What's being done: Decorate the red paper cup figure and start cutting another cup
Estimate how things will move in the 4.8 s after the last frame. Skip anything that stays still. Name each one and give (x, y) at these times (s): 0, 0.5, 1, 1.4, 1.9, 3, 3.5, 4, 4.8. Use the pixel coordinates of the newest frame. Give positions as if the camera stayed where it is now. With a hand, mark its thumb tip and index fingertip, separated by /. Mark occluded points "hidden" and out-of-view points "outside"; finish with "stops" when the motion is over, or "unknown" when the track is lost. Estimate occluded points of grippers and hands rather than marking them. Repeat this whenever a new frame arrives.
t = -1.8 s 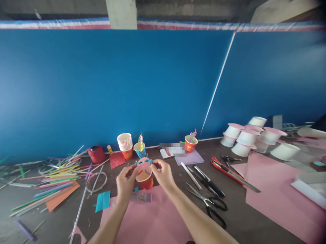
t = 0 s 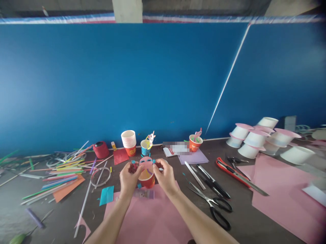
left hand: (143, 165)/(139, 165) (143, 165)/(140, 165) (142, 165)/(137, 158) (137, 163)/(137, 161) (139, 164)/(139, 162) (144, 166)/(145, 167) stops

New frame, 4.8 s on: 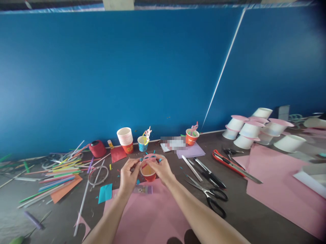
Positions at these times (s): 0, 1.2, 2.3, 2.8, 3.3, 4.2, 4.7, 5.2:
red paper cup figure with pink face and straw arms: (149, 169) (147, 172) (143, 174) (142, 176) (141, 177) (139, 176) stops
right hand: (147, 160)/(146, 158) (146, 162)/(145, 159) (152, 168)/(149, 163) (149, 166)/(150, 166) (148, 163)/(149, 166) (148, 162)/(149, 162) (146, 163)/(146, 163) (147, 165)/(147, 166)

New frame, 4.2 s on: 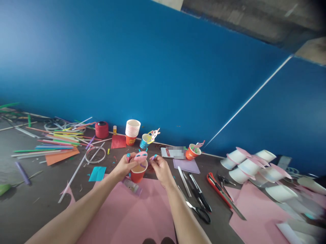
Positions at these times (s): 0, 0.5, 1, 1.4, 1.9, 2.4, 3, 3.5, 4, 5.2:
red paper cup figure with pink face and straw arms: (138, 169) (138, 170) (138, 169) (138, 168) (138, 168) (138, 168) (149, 162) (148, 160) (148, 161) (142, 161)
right hand: (150, 159)/(151, 160) (149, 159)/(147, 159) (148, 161)/(147, 163) (146, 165)/(146, 168) (147, 162)/(143, 162) (147, 161)/(143, 161) (155, 158)/(152, 159) (154, 158)/(153, 156) unknown

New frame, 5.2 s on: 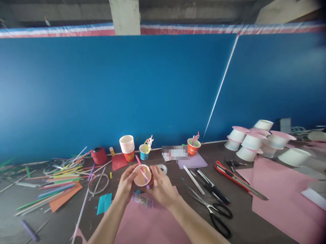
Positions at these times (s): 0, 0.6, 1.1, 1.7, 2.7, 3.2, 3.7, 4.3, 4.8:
red paper cup figure with pink face and straw arms: (143, 176) (143, 190) (143, 194) (139, 198) (139, 199) (137, 192) (140, 187) (149, 184) (150, 177)
left hand: (139, 171)/(140, 166) (144, 178)/(145, 173) (141, 182)/(146, 176) (137, 184)/(138, 188) (138, 183)/(133, 190) (137, 176)/(133, 182) (139, 179)/(138, 176) (140, 172)/(143, 174) (136, 169)/(140, 171)
right hand: (145, 184)/(147, 173) (149, 175)/(145, 174) (146, 176)/(144, 179) (143, 180)/(141, 183) (146, 181)/(140, 175) (146, 179)/(142, 173) (147, 173)/(147, 182) (148, 172)/(142, 179) (155, 167)/(152, 171)

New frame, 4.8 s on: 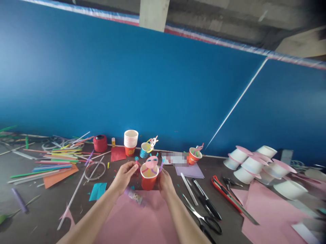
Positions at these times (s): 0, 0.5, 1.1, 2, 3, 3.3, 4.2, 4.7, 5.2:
right hand: (156, 166)/(151, 170) (161, 166)/(155, 167) (157, 166)/(156, 164) (156, 165)/(154, 166) (154, 167)/(153, 168) (155, 167)/(153, 167) (156, 166)/(154, 169) (154, 168)/(153, 169) (153, 168)/(152, 171)

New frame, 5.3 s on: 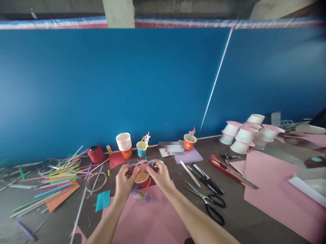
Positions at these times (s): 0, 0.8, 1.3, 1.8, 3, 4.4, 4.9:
red paper cup figure with pink face and straw arms: (142, 177) (142, 178) (145, 174) (143, 172) (144, 170) (144, 166) (144, 167)
left hand: (138, 168)/(135, 172) (139, 168)/(135, 171) (137, 168)/(135, 162) (135, 166)/(135, 164) (136, 163)/(137, 161) (145, 174)/(137, 157) (144, 174)/(136, 157)
right hand: (148, 166)/(147, 167) (145, 169)/(143, 168) (148, 165)/(147, 163) (153, 161)/(149, 163) (152, 160)/(149, 159) (150, 173)/(149, 162) (150, 172)/(150, 161)

